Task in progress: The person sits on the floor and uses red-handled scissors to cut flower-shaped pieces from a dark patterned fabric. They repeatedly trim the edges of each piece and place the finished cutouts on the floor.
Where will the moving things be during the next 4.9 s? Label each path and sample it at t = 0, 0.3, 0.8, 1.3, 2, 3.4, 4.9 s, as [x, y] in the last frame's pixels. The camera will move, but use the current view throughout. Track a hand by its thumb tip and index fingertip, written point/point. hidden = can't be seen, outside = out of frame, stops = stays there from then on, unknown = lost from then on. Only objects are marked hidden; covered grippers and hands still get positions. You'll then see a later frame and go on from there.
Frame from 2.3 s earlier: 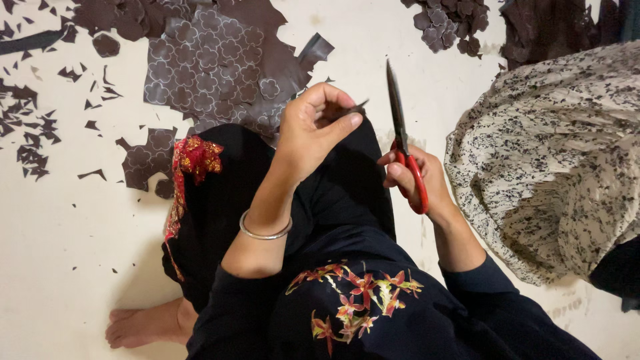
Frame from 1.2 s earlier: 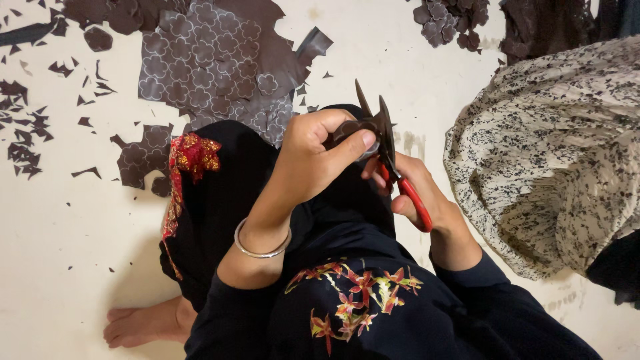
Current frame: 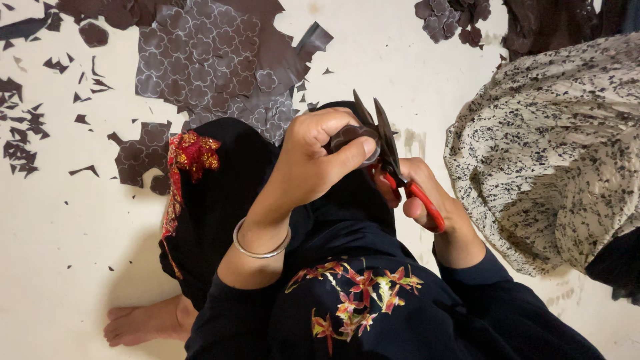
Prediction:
red-handled scissors: [396, 175] [399, 176] [402, 177] [405, 174] [395, 142] [388, 140] [384, 141]
small brown fabric flower piece: [355, 143] [352, 145] [347, 146] [343, 137] [335, 101] [342, 97] [350, 96]
left hand: [369, 144]/[356, 155] [366, 149]/[356, 154] [363, 155]/[349, 156] [355, 144]/[343, 147] [340, 102]/[339, 82] [348, 99]/[340, 90] [355, 101]/[356, 80]
right hand: [421, 210]/[400, 196] [426, 211]/[404, 197] [424, 208]/[414, 194] [425, 204]/[417, 192] [393, 178]/[382, 163] [397, 172]/[374, 159] [388, 170]/[366, 158]

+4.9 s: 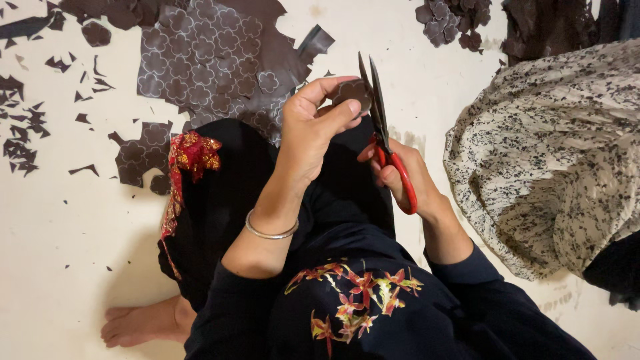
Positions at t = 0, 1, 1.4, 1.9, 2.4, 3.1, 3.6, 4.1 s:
red-handled scissors: [384, 143] [385, 149] [395, 137] [419, 118] [411, 116] [378, 141] [373, 145] [369, 141]
small brown fabric flower piece: [351, 98] [348, 103] [349, 100] [378, 129] [372, 126] hidden hidden hidden
left hand: [355, 103]/[357, 82] [357, 105]/[361, 92] [358, 106]/[358, 91] [371, 115]/[376, 125] [362, 111]/[369, 115] outside [284, 111]/[275, 90] [298, 88]/[289, 79]
right hand: [387, 172]/[366, 160] [394, 176]/[383, 176] [395, 163]/[378, 158] [389, 137]/[386, 142] [384, 132]/[382, 136] [364, 153]/[361, 161] [358, 155]/[355, 164] [354, 149]/[352, 159]

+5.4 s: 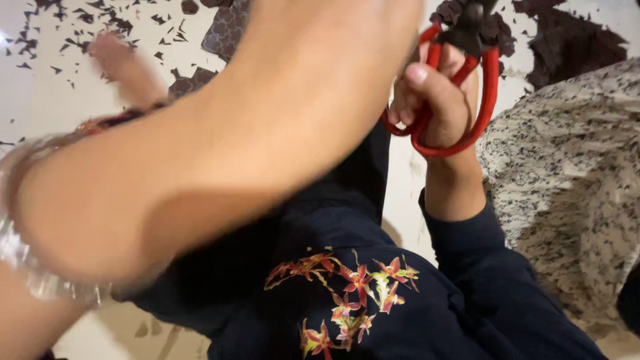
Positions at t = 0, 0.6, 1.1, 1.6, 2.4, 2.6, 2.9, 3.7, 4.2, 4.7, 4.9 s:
red-handled scissors: [465, 45] outside outside [330, 31] [309, 65] stops
brown fabric piece with several flower outlines: hidden outside [275, 12] outside [263, 15] stops
right hand: [416, 72]/[414, 99] [323, 2]/[332, 13] [298, 17]/[308, 17] [313, 39]/[316, 45] [305, 70]/[300, 91] [306, 64]/[299, 88] [308, 62]/[305, 90] [308, 62]/[299, 89] [307, 62]/[300, 90] [309, 60]/[298, 89] [310, 56]/[300, 91]

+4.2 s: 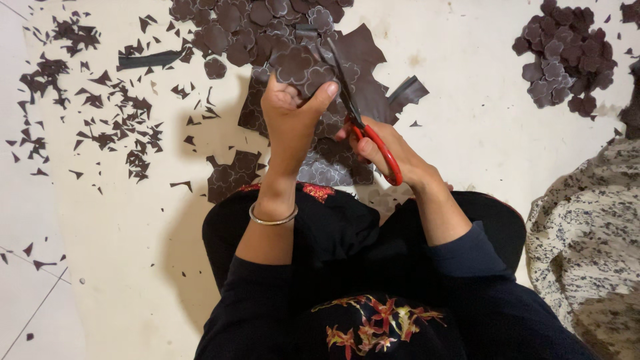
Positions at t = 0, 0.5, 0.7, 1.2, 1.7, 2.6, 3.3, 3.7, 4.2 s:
red-handled scissors: [358, 120] [358, 122] [357, 121] [357, 122] [357, 122] [373, 115] [360, 124] stops
brown fabric piece with several flower outlines: [304, 69] [304, 71] [304, 71] [302, 71] [302, 71] [309, 72] [324, 85] [323, 85] [328, 83]
left hand: [331, 85]/[316, 65] [330, 87]/[317, 67] [330, 88]/[316, 68] [328, 86]/[316, 69] [328, 87]/[313, 64] [317, 83]/[325, 81] [332, 88]/[338, 95] stops
right hand: [365, 143]/[344, 139] [369, 141]/[341, 140] [370, 138]/[344, 143] [372, 141]/[352, 148] [371, 142]/[360, 151] [370, 140]/[363, 130] [372, 142]/[353, 145] [373, 146]/[347, 145] [376, 145]/[354, 148]

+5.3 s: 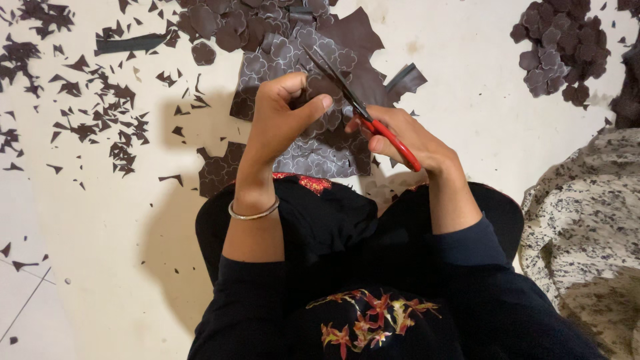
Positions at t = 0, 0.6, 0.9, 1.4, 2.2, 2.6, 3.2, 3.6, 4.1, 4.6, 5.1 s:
right hand: [376, 147]/[355, 133] [377, 143]/[362, 138] [376, 143]/[367, 141] [385, 140]/[348, 140] [383, 142]/[348, 141] [384, 144]/[341, 138] [380, 141]/[346, 140] [371, 143]/[339, 134] [371, 146]/[347, 143] [375, 146]/[347, 148] [366, 146]/[364, 148]

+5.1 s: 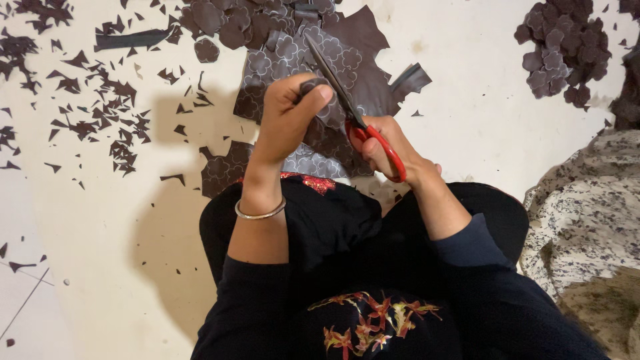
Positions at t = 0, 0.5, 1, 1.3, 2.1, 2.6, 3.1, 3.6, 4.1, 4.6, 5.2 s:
red-handled scissors: [358, 120] [381, 91] [412, 74] [402, 75] [359, 105] [352, 115] [352, 113] [354, 113] [350, 116] stops
brown fabric piece with several flower outlines: [319, 98] [343, 95] [367, 91] [358, 87] [280, 59] [277, 66] [290, 74] [309, 84] [308, 87] [310, 84] [309, 81]
dark brown fabric flower cutout: hidden hidden hidden hidden [306, 57] [310, 58] [329, 62] [355, 79] stops
left hand: [327, 88]/[324, 106] [342, 95]/[355, 87] [352, 103]/[350, 66] [338, 87]/[328, 61] [278, 56]/[257, 35] [283, 52]/[263, 28] [303, 65]/[281, 33] [325, 88]/[280, 36] [324, 88]/[268, 39] [323, 86]/[271, 41] [329, 83]/[285, 52]
right hand: [371, 146]/[366, 148] [361, 109]/[363, 106] [383, 91]/[394, 100] [374, 89]/[383, 98] [358, 119]/[360, 133] [349, 130]/[362, 145] [352, 124]/[350, 144] [376, 137]/[343, 141] [381, 141]/[347, 149] [380, 139]/[352, 152] [371, 139]/[344, 147]

